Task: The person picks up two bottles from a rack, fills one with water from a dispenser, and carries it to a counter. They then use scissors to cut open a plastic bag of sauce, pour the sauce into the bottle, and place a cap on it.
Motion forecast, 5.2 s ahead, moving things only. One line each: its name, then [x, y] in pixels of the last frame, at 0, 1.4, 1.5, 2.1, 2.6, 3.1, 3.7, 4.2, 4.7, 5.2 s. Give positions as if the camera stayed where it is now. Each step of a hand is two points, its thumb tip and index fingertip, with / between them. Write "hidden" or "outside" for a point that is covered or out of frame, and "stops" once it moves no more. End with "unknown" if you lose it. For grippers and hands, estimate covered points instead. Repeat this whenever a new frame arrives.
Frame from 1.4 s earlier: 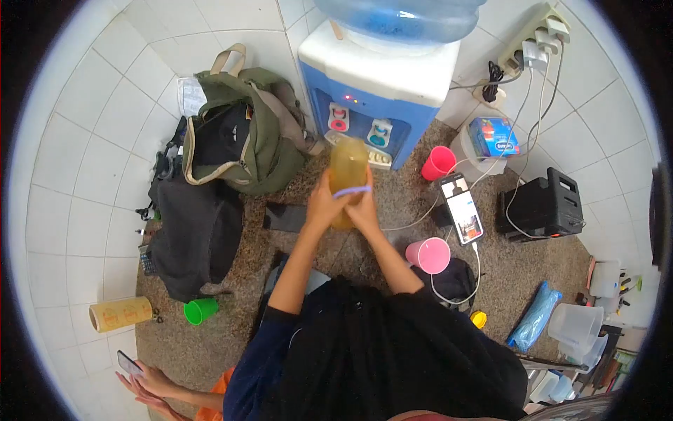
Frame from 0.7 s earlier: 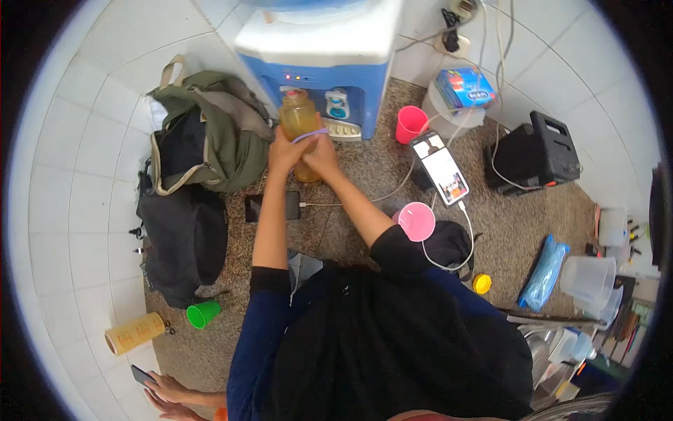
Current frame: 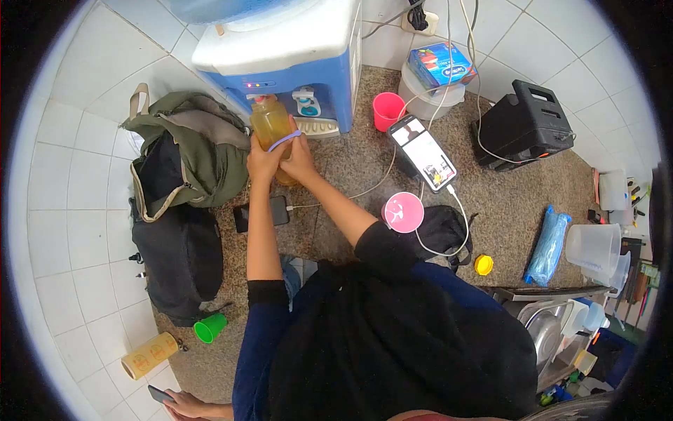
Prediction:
yellow translucent squeeze bottle: [274, 134] [275, 134] [275, 135] [275, 135] [275, 134] [274, 129] [271, 131] [274, 132] [300, 155] [309, 139]
purple nozzle cap with strap: [281, 142] [278, 142] [279, 141] [278, 143] [279, 143] [281, 144] [277, 145] [279, 144] [303, 168] [313, 151]
left hand: [290, 139]/[261, 131] [292, 140]/[258, 132] [292, 140]/[259, 131] [292, 140]/[260, 132] [292, 140]/[258, 131] [291, 143]/[255, 135] [287, 145]/[251, 138] [290, 141]/[256, 135] [313, 167]/[278, 150] [324, 151]/[292, 133]

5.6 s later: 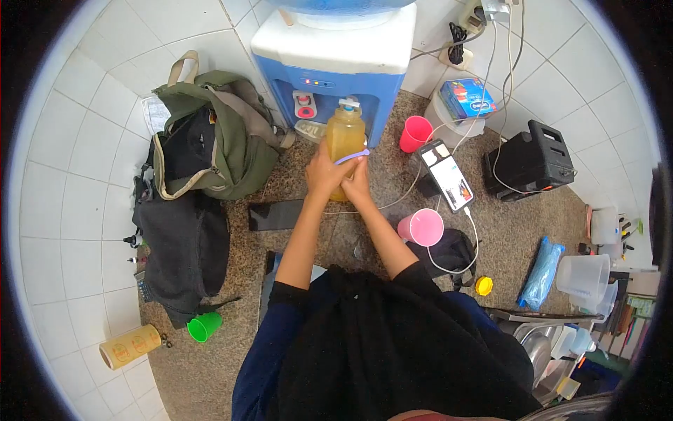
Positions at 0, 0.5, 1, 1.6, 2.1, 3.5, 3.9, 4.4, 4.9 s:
purple nozzle cap with strap: [348, 158] [349, 160] [349, 158] [349, 157] [307, 193] [297, 224] stops
left hand: [359, 159]/[328, 136] [361, 160]/[327, 135] [362, 159]/[328, 134] [360, 158]/[326, 133] [313, 181]/[308, 172] [298, 209]/[298, 201] stops

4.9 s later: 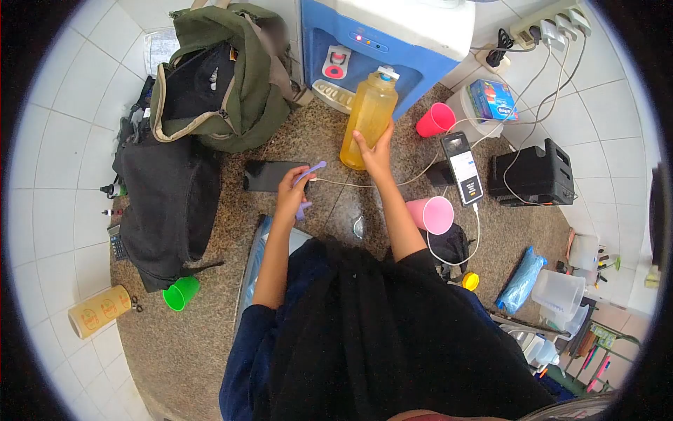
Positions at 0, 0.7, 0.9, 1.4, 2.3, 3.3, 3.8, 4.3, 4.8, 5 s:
yellow translucent squeeze bottle: [369, 120] [337, 131] [334, 111] [335, 104] [367, 125] stops
purple nozzle cap with strap: [303, 192] [301, 188] [296, 190] [294, 192] [299, 189] [297, 193] [296, 197] [298, 244] [315, 272] [313, 276]
left hand: [310, 175]/[308, 169] [303, 171]/[304, 165] [298, 171]/[298, 165] [298, 173]/[297, 167] [304, 173]/[303, 166] [300, 176]/[300, 170] [298, 180]/[298, 174] [297, 231]/[297, 223] [313, 259]/[311, 252] [312, 265]/[311, 257]
right hand: [354, 131]/[388, 113] [329, 146]/[354, 116] [324, 123]/[349, 99] [324, 117]/[350, 95] [353, 138]/[385, 121] [354, 133]/[388, 116] stops

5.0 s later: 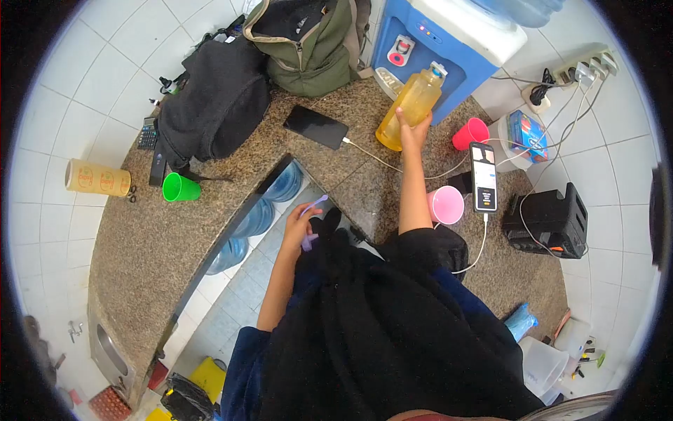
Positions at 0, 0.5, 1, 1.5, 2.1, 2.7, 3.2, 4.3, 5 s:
yellow translucent squeeze bottle: [410, 109] [410, 109] [402, 113] [388, 81] [441, 148] [150, 265] [120, 395] [173, 416] outside
purple nozzle cap with strap: [309, 223] [307, 226] [302, 230] [309, 235] [312, 235] [282, 270] [241, 374] outside outside
left hand: [313, 209]/[315, 205] [310, 211]/[313, 208] [304, 214]/[306, 212] [310, 217]/[314, 212] [316, 219]/[319, 214] [278, 255]/[284, 248] [223, 373]/[225, 367] outside outside
right hand: [396, 108]/[429, 106] [396, 109]/[429, 107] [390, 114]/[417, 108] [370, 95]/[393, 46] unknown

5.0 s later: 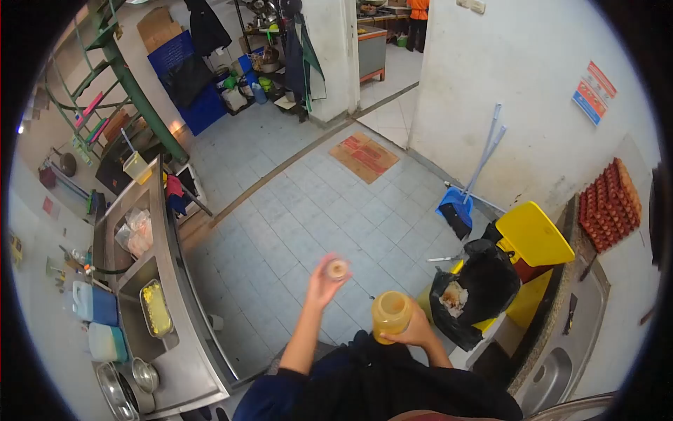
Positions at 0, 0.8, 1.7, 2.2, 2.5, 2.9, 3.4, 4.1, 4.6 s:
yellow translucent squeeze bottle: [391, 317] [371, 91] [393, 41] [409, 30] [427, 35] [442, 29] [457, 27] [474, 30] [491, 32]
purple nozzle cap with strap: [336, 270] hidden hidden [375, 64] [410, 41] [427, 38] [446, 34] [473, 25] [492, 28]
left hand: [322, 261]/[333, 257] [307, 230]/[304, 233] [338, 93]/[334, 96] [379, 61]/[376, 63] [411, 41]/[409, 43] [392, 53]/[391, 54] [445, 34]/[446, 36] [474, 26]/[474, 25] [491, 29]/[492, 28]
right hand: [384, 333]/[396, 301] [370, 97]/[372, 88] [390, 42]/[395, 41] [406, 31]/[411, 30] [424, 34]/[430, 35] [438, 29]/[444, 28] [454, 26]/[459, 28] [472, 30]/[474, 30] [489, 31]/[493, 32]

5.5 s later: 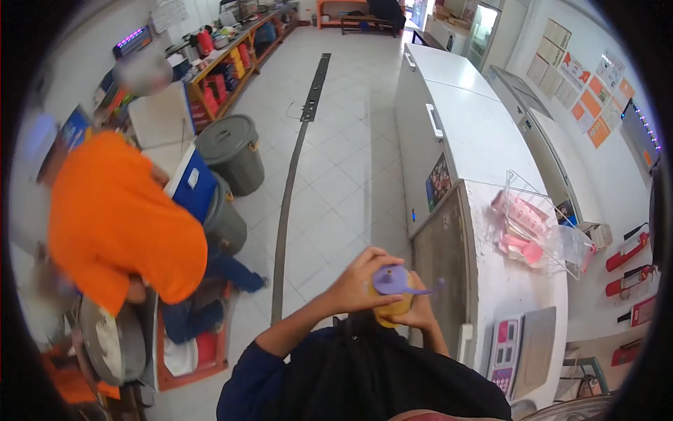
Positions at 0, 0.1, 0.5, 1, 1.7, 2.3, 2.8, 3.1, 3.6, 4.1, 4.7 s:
yellow translucent squeeze bottle: [392, 303] [404, 255] [366, 114] [345, 58] [325, 30] [314, 21] [307, 12] [295, 13] [285, 10] [282, 6] [293, 2]
purple nozzle cap with strap: [391, 280] [404, 225] hidden hidden hidden [271, 48] [267, 43] [264, 40] [261, 36] [271, 16] [284, 8]
left hand: [397, 299]/[399, 264] [409, 239]/[409, 210] [297, 162]/[297, 169] [273, 153]/[266, 163] [275, 105]/[271, 112] [274, 47]/[271, 50] [265, 57]/[261, 60] [276, 58]/[273, 62] [263, 36]/[261, 38] [271, 15]/[272, 17] [284, 7]/[284, 8]
right hand: [385, 316]/[397, 279] [392, 266]/[406, 234] [362, 122]/[369, 109] [340, 62]/[347, 57] [323, 32]/[327, 28] [310, 22]/[315, 21] [305, 14]/[308, 12] [293, 14]/[295, 13] [283, 11]/[285, 9] [281, 7]/[282, 6] [292, 3]/[295, 2]

